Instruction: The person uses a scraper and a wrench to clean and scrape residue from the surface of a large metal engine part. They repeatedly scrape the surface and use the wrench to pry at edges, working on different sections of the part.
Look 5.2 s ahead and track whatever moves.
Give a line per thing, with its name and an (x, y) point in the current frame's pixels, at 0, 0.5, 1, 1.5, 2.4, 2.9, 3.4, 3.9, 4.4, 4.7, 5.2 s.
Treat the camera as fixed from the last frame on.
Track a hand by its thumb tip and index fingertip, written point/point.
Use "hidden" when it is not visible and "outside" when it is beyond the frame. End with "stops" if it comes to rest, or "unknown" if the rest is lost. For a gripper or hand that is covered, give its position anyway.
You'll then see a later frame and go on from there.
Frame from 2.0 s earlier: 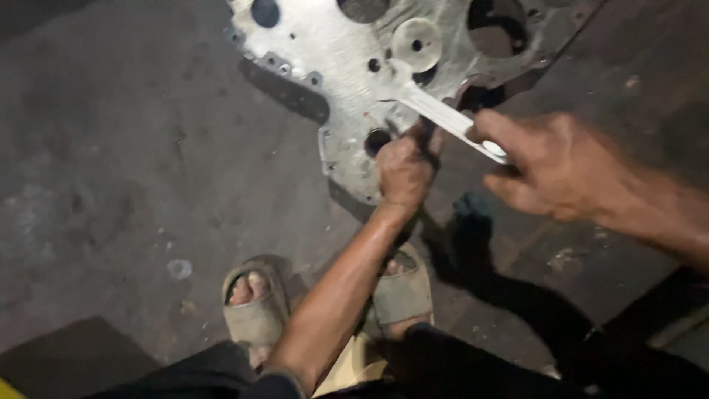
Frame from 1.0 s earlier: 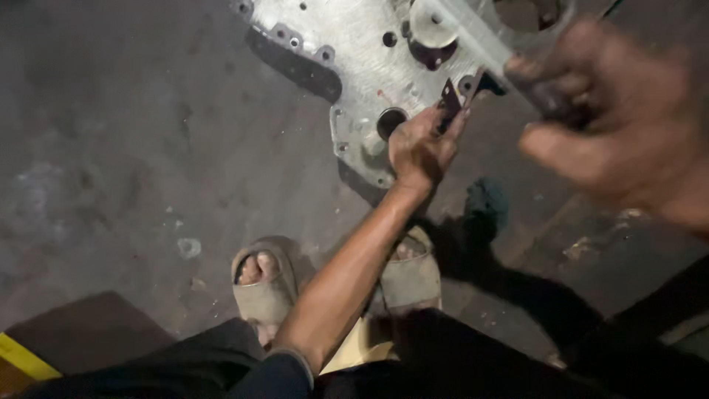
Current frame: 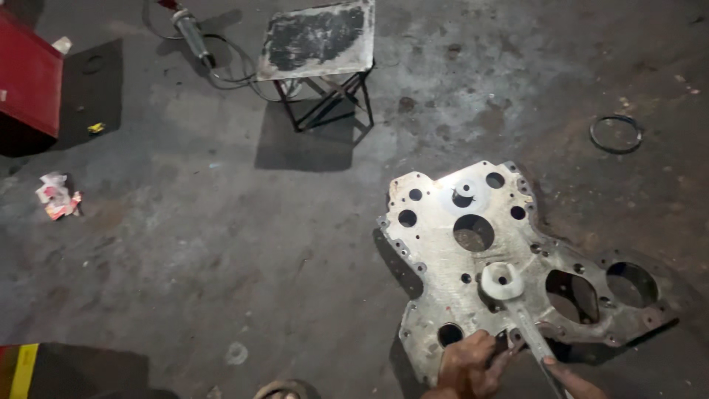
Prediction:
silver open-ended wrench: (532, 336) (518, 338) (574, 337) (593, 360) (534, 344) (541, 331) (535, 330) outside outside stops
black flat scraper blade with pale tip: (500, 347) (489, 352) (488, 343) (498, 341) (502, 343) (509, 338) (506, 348) (494, 334) (495, 353) (405, 298) (367, 334)
left hand: (504, 369)/(496, 360) (494, 357)/(491, 343) (500, 346)/(483, 342) (507, 354)/(489, 351) (507, 353)/(496, 348) (509, 356)/(494, 352) (514, 364)/(498, 360) (503, 342)/(488, 346) (493, 369)/(485, 370) (404, 297)/(395, 310) (365, 349)/(359, 346)
right hand: (547, 375)/(546, 359) (556, 393)/(551, 355) outside/(592, 358) outside/(624, 395) outside/(565, 378) (569, 392)/(562, 362) (567, 398)/(563, 360) outside outside outside outside

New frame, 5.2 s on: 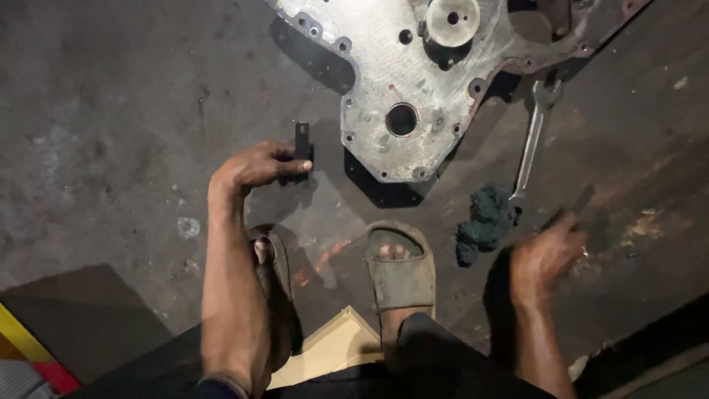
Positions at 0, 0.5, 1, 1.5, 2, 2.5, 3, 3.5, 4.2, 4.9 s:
black flat scraper blade with pale tip: (302, 152) (303, 154) (301, 136) stops
thin steel scraper blade: (576, 206) hidden hidden hidden (509, 139) (475, 105) (474, 105) (476, 102) (475, 112) (476, 120)
left hand: (310, 168)/(306, 168) (303, 139)/(286, 152) (320, 121)/(338, 131) (351, 102)/(347, 126) (352, 93)/(343, 117) (350, 89)/(343, 119) (350, 88)/(345, 116) (346, 83)/(340, 117) (350, 74)/(341, 104) (348, 85)/(337, 102)
right hand: (553, 240)/(576, 220) (536, 213)/(554, 203) (540, 196)/(551, 196) (533, 189)/(545, 187) (507, 150)/(516, 128) (492, 116)/(477, 93) (487, 116)/(483, 99) (481, 120)/(478, 102) (481, 130)/(474, 115) (481, 127)/(476, 109)

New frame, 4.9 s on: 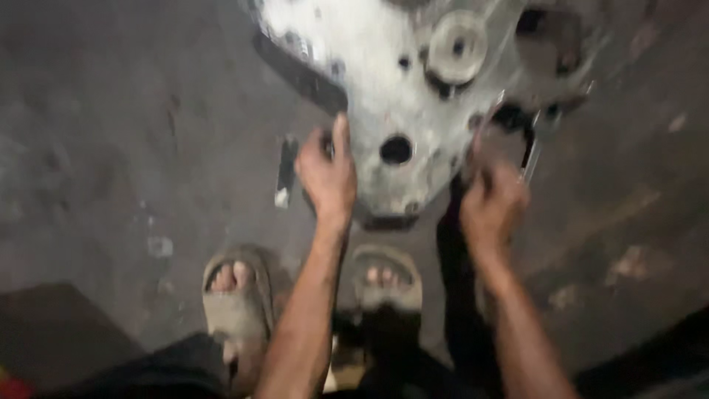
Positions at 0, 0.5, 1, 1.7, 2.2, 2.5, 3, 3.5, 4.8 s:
thin steel scraper blade: (475, 153) (471, 152) (470, 123) (467, 143) (465, 143) (458, 157) (468, 128) (463, 140) (465, 142)
left hand: (338, 109)/(324, 122) (338, 104)/(331, 127) (340, 116)/(324, 126) (343, 98)/(336, 113) (341, 102)/(331, 119) (338, 95)/(331, 120) (341, 133)/(328, 149) (340, 117)/(331, 130) (343, 97)/(333, 117)
right hand: (480, 161)/(476, 142) (473, 158)/(477, 151) (471, 159)/(477, 152) (460, 155)/(464, 144) (467, 142)/(473, 133) (460, 162)/(467, 155) (465, 161)/(470, 156) (462, 166)/(461, 156) (471, 160)/(476, 154)

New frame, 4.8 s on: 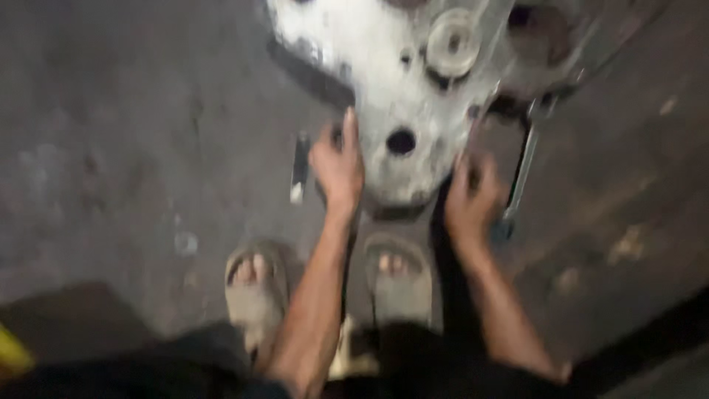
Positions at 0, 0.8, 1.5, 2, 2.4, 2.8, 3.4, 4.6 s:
thin steel scraper blade: (464, 146) (461, 163) (434, 190) (459, 165) (453, 182) (447, 198) (442, 179) hidden
left hand: (350, 110)/(342, 128) (347, 128)/(341, 147) (352, 114)/(341, 129) (353, 108)/(342, 122) (350, 120)/(341, 134) (350, 139)/(341, 152) (357, 111)/(349, 127) (296, 42)/(301, 67)
right hand: (470, 162)/(475, 157) (460, 185)/(465, 184) (441, 190)/(446, 187) (456, 174)/(463, 176) (450, 175)/(454, 169) (446, 198)/(447, 199) (446, 179)/(450, 179) (393, 163)/(398, 155)

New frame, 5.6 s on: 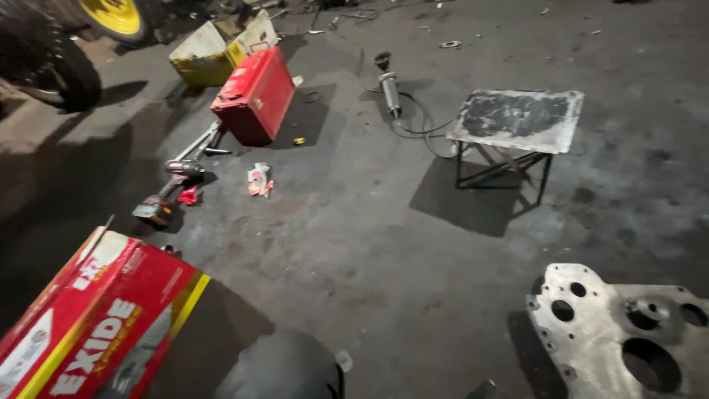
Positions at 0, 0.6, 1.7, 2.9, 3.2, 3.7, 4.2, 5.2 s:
left hand: (529, 321)/(516, 338) (572, 387)/(554, 386) outside outside outside outside outside outside
right hand: (543, 373)/(551, 359) outside outside outside outside outside outside outside

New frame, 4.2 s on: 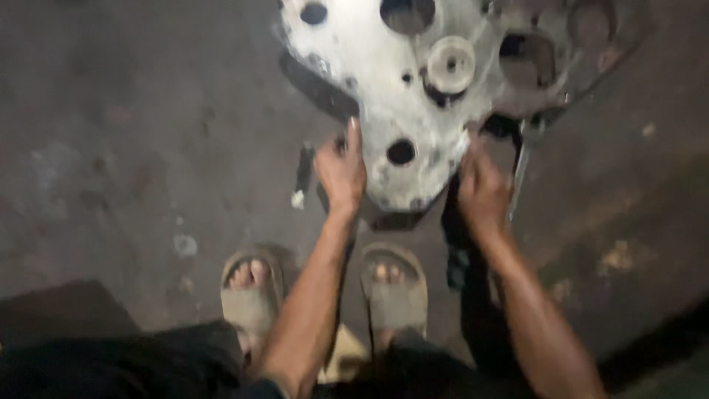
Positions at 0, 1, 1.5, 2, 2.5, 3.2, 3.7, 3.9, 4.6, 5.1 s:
thin steel scraper blade: (464, 144) (506, 88) (504, 94) (495, 110) (479, 124) (489, 110) (480, 123) (489, 103) (473, 122) (478, 104)
right hand: (461, 169)/(464, 147) (505, 107)/(512, 85) (508, 102)/(519, 80) (499, 113)/(508, 87) (491, 126)/(496, 106) (491, 129)/(494, 107) (490, 129)/(492, 105) (489, 126)/(490, 105) (494, 116)/(497, 86) (481, 125)/(481, 106)

